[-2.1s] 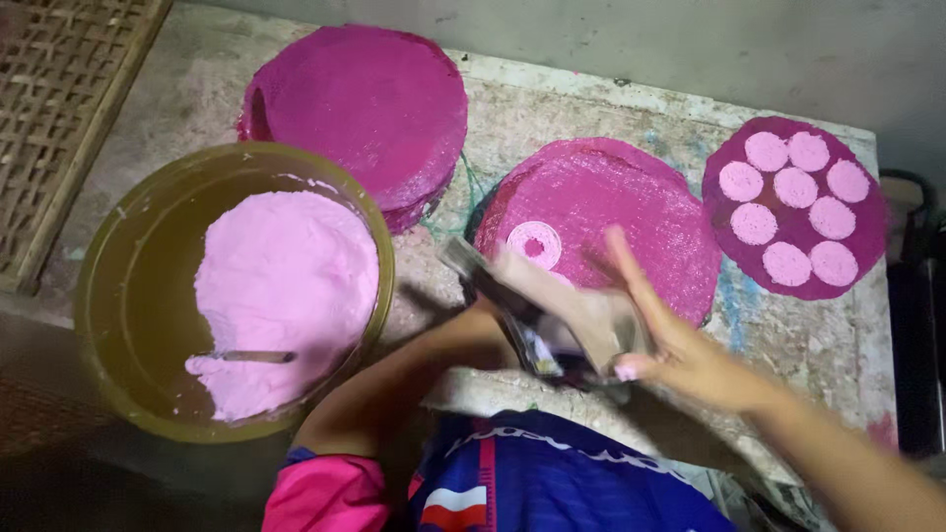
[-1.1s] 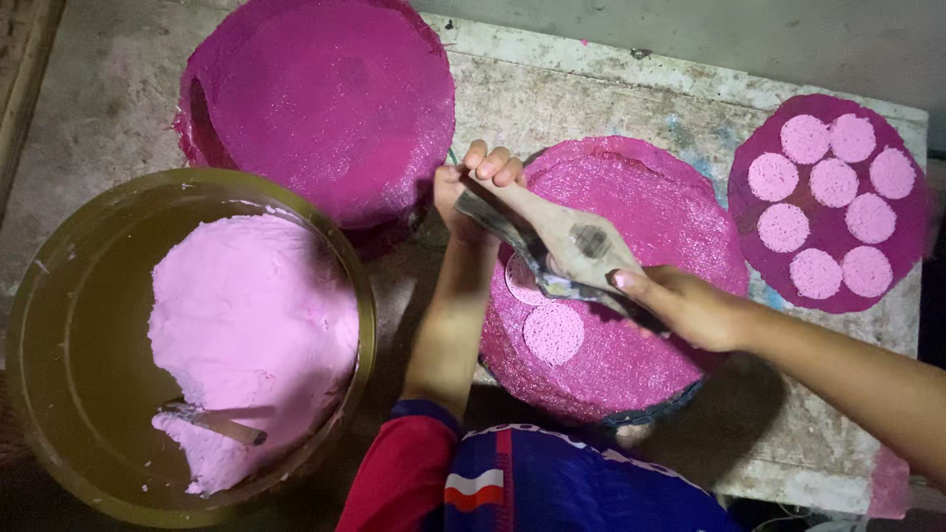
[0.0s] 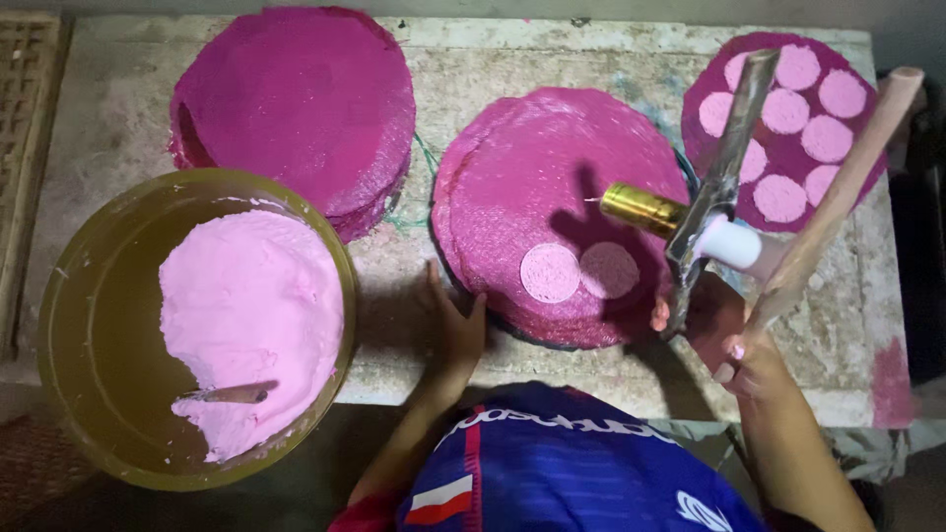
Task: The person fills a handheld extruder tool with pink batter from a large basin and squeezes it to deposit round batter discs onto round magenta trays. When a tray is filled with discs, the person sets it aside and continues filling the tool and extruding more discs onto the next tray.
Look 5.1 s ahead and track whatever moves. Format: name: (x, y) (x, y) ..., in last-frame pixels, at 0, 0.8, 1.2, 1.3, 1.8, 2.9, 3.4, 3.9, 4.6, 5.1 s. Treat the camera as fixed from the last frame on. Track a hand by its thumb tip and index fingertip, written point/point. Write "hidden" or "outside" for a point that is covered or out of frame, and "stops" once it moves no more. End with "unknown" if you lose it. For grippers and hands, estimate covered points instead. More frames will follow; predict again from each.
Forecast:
wooden-handled batter extruder with brass barrel: (717, 239) (736, 252) (584, 259) (551, 274) (512, 222) (524, 207) (519, 210) (661, 226) (690, 262) (687, 262)
thin white ring mold: (609, 270) (506, 238) stops
left hand: (482, 291)/(441, 257) (517, 275)/(484, 192) (475, 198)/(499, 151) (426, 178)/(490, 135) (394, 173)/(402, 171) (413, 153)/(425, 157) (416, 133)/(434, 125) (480, 263)/(509, 243) (503, 273)/(489, 265) (488, 236)/(486, 227)
right hand: (732, 347)/(671, 278) (747, 356)/(688, 289) (677, 295)/(609, 295) (640, 273)/(595, 308) (557, 233)/(581, 263) (563, 223)/(584, 237) (559, 240)/(560, 215) (707, 290)/(653, 267) (736, 333)/(669, 288) (731, 330)/(669, 288)

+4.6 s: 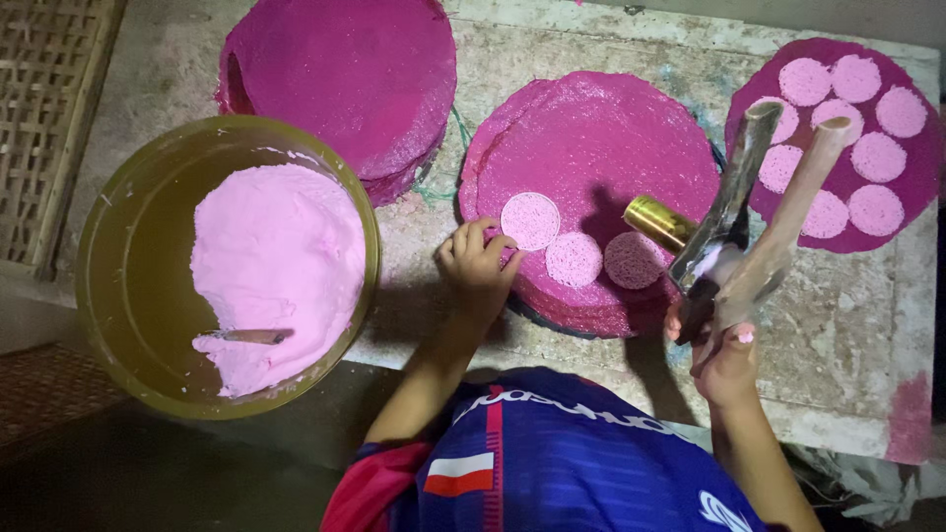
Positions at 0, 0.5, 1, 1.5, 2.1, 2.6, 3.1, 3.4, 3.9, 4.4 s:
wooden-handled batter extruder with brass barrel: (717, 262) (713, 262) (713, 247) (649, 211) (533, 130) (547, 122) (553, 124) (551, 120) (565, 109) (641, 120)
thin white ring mold: (529, 222) (529, 221) (529, 218) (533, 169) stops
left hand: (523, 255)/(510, 245) (513, 217)/(512, 208) (530, 248)/(520, 162) (543, 161)/(536, 118) (400, 66)/(440, 83) (422, 44)/(460, 67) (432, 58)/(464, 79) (431, 46)/(463, 65) (477, 108)/(511, 117) (531, 196)/(557, 189)
right hand: (756, 337)/(691, 287) (750, 334)/(691, 288) (748, 313)/(689, 268) (694, 251)/(646, 267) (574, 138)/(593, 179) (588, 133)/(603, 146) (589, 134)/(603, 152) (589, 129)/(600, 145) (609, 126)/(618, 157) (686, 151)/(653, 183)

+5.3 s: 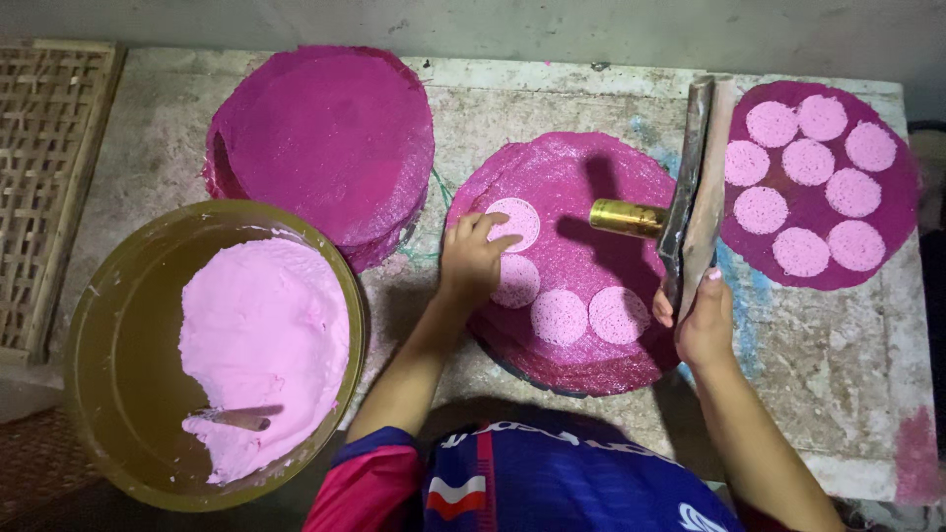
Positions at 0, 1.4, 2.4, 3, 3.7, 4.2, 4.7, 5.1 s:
wooden-handled batter extruder with brass barrel: (687, 222) (528, 520) (111, 429) (132, 423) (221, 382) (219, 385) (202, 382) (229, 380)
thin white ring mold: (511, 226) (560, 180) stops
narrow wooden-handled spatula: (229, 420) (229, 420) (229, 420) (220, 397) (207, 363) (155, 442) (104, 465) (136, 474)
left hand: (497, 248)/(516, 242) (531, 505)/(548, 475) (174, 437)/(160, 431) (164, 410)/(136, 416) (245, 392)/(186, 343) (239, 380)/(214, 350) (231, 384)/(200, 359) (247, 387)/(217, 349)
right hand: (721, 269)/(667, 282) (587, 495)/(578, 436) (256, 379)/(249, 361) (266, 376)/(283, 358) (274, 331)/(263, 311) (268, 394)/(235, 377) (260, 382)/(225, 370) (247, 416)/(226, 397)

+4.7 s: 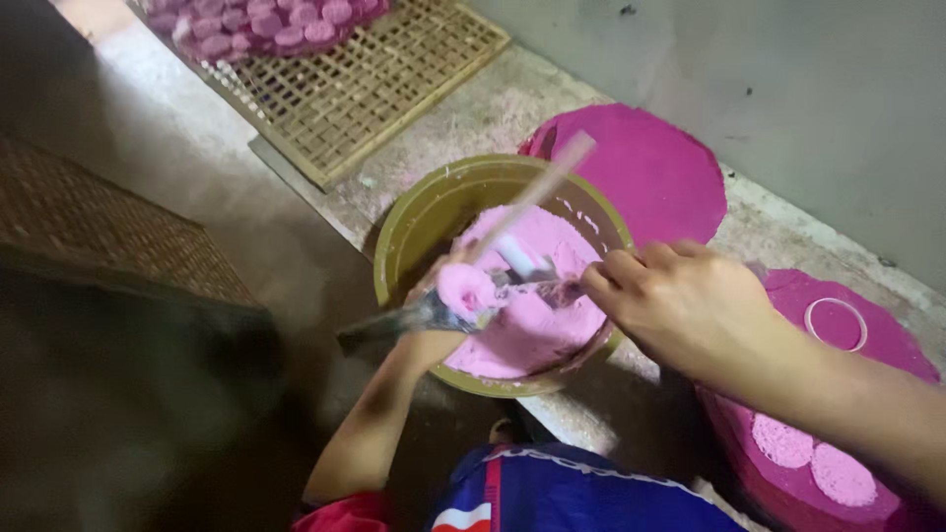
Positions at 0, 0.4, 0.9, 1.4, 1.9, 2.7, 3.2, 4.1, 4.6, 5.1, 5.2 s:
wooden-handled batter extruder with brass barrel: (470, 281) (482, 294) (466, 277) (469, 274) (452, 253) (424, 216) (612, 334) (842, 483) outside (877, 475) (885, 482)
narrow wooden-handled spatula: (540, 287) (536, 308) (534, 302) (517, 281) (511, 251) (489, 297) (463, 342) stops
round magenta mesh tray: (828, 396) (828, 396) (828, 396) (828, 396) (828, 396) (828, 396) (828, 396) (828, 396) (773, 390) (814, 398) (823, 397)
left hand: (487, 298)/(482, 264) (490, 308)/(492, 266) (481, 289)/(469, 242) (492, 293)/(479, 237) (475, 267)/(462, 237) (424, 249)/(404, 202) (578, 388)/(603, 361) (778, 439)/(817, 431) (726, 291)/(720, 288) (687, 412)/(662, 342) (691, 405)/(685, 327)
right hand: (636, 308)/(608, 282) (587, 326)/(573, 302) (597, 323)/(587, 304) (585, 295)/(572, 276) (577, 292)/(566, 263) (526, 327)/(515, 307) (739, 291)/(641, 235) outside outside outside/(825, 492) outside/(832, 497)

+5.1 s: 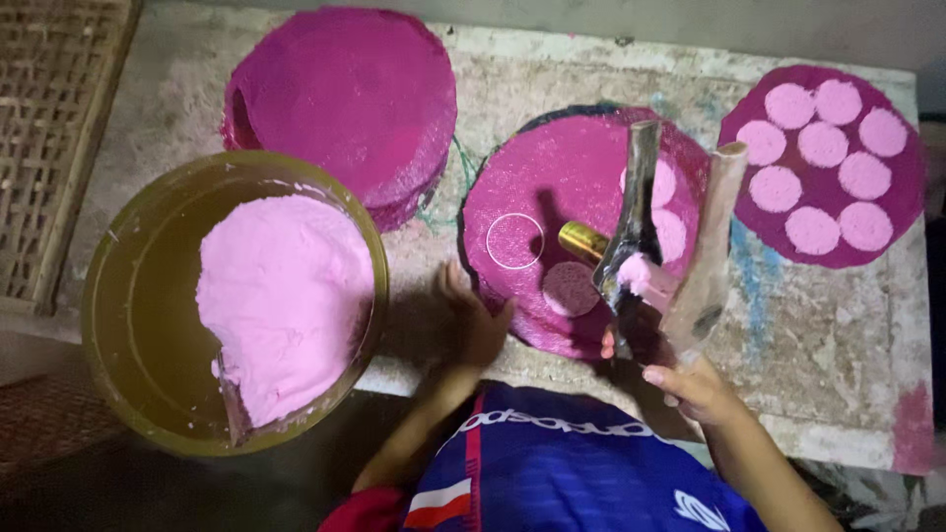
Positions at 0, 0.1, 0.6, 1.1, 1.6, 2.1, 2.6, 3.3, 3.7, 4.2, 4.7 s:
wooden-handled batter extruder with brass barrel: (646, 281) (653, 284) (680, 290) (582, 291) (535, 245) (551, 230) (547, 247) (552, 231) (696, 215) (779, 265) (644, 265)
thin white ring mold: (514, 241) (514, 241) (532, 262) (530, 263) (528, 263) (526, 264) (526, 264) (526, 264) (532, 257) (602, 225) (617, 200)
left hand: (516, 299)/(458, 255) (516, 291)/(466, 231) (530, 299)/(511, 224) (480, 216)/(511, 175) (422, 182)/(431, 180) (449, 162)/(457, 168) (445, 178)/(457, 177) (458, 171)/(470, 157) (526, 298)/(534, 220) (591, 263)/(598, 190) (528, 141)/(585, 146)
right hand: (651, 376)/(623, 314) (654, 380)/(629, 315) (674, 388)/(656, 319) (662, 303)/(631, 334) (579, 254)/(594, 296) (586, 248)/(607, 264) (585, 251)/(602, 288) (598, 258)/(585, 242) (766, 280)/(694, 266) (845, 344)/(765, 298) (704, 270)/(685, 315)

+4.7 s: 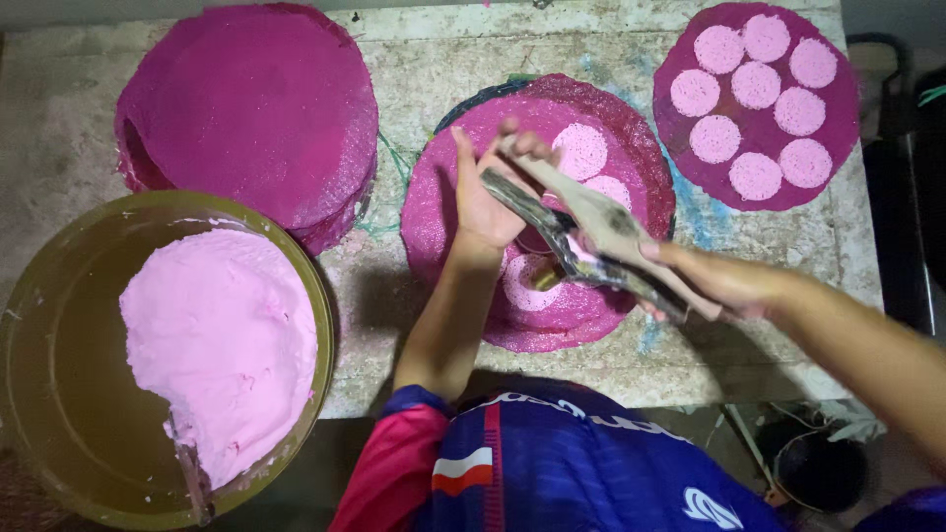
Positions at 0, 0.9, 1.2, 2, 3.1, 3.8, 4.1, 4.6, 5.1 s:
wooden-handled batter extruder with brass barrel: (591, 245) (548, 186) (541, 201) (551, 189) (530, 405) outside (198, 441) (94, 437) (114, 424)
narrow wooden-handled spatula: (192, 477) (192, 477) (192, 477) (192, 477) (192, 477) hidden hidden hidden (255, 387)
left hand: (451, 135)/(511, 132) (411, 113)/(446, 135) (410, 132)/(443, 149) (456, 129)/(472, 124) (532, 397)/(525, 371) outside (205, 492)/(229, 455) (133, 422)/(129, 415) (159, 412)/(150, 410)
right hand: (651, 240)/(641, 286) (583, 198)/(609, 208) (575, 208)/(593, 230) (592, 206)/(605, 207) (610, 417)/(601, 358) (437, 524)/(436, 467) (198, 367)/(107, 394) (233, 428)/(240, 403) (271, 378)/(270, 375)

